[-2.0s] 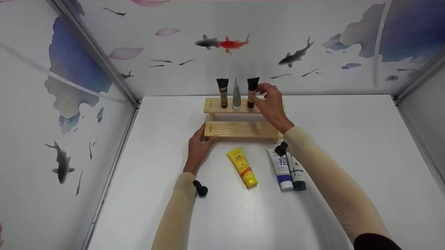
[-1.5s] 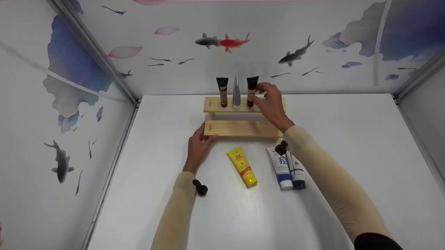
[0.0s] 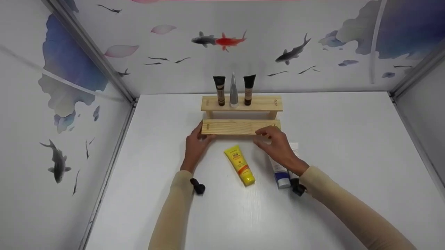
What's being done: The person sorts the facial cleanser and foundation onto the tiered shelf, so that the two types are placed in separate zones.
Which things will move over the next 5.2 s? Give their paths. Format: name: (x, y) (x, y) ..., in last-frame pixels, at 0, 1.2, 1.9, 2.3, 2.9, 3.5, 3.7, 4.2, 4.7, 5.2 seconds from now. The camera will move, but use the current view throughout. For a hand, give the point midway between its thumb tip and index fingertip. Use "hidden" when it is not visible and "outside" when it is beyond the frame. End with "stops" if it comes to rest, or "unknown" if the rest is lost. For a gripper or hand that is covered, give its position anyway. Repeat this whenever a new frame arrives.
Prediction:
yellow cleanser tube: (240, 165) (240, 165) (238, 165) (239, 161) (238, 142) (231, 120) (226, 116) (217, 116) (213, 116) (212, 117)
right hand: (258, 138) (243, 162) (242, 166) (244, 163) (242, 144) (235, 122) (229, 118) (220, 116) (217, 116) (216, 116)

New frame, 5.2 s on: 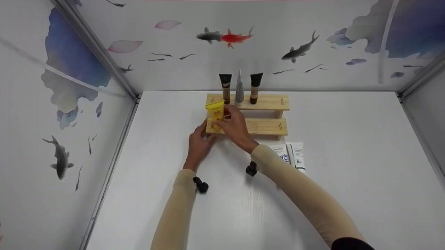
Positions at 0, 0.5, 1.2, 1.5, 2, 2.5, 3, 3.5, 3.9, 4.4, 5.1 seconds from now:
white tube with dark green cap: (297, 158) (297, 158) (297, 158) (297, 158) (297, 158) (297, 158) (297, 158) (304, 166) (301, 165) (304, 162) (305, 139)
right hand: (220, 115) (228, 120) (259, 131) (273, 135) (291, 145) (301, 153) (302, 157) (301, 158) (299, 158) (303, 155) (305, 133)

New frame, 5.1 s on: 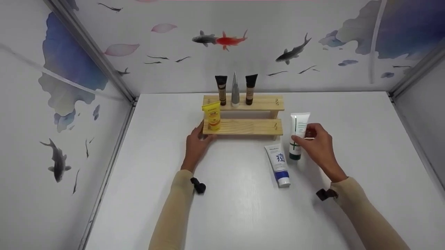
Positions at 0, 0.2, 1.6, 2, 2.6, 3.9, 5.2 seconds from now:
white tube with dark green cap: (298, 136) (291, 129) (240, 114) (234, 113) (229, 114) stops
right hand: (300, 132) (294, 126) (244, 113) (237, 112) (232, 113) (264, 127) (281, 161)

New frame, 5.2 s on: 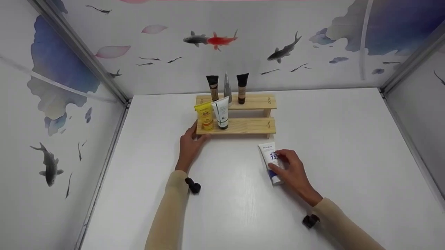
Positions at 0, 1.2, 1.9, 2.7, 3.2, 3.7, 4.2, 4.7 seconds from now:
white tube with blue band: (272, 163) (273, 163) (278, 160) (287, 126) (273, 112) (251, 107) (240, 109) (238, 110)
right hand: (275, 159) (274, 160) (279, 155) (288, 124) (275, 110) (253, 108) (244, 109) (242, 111)

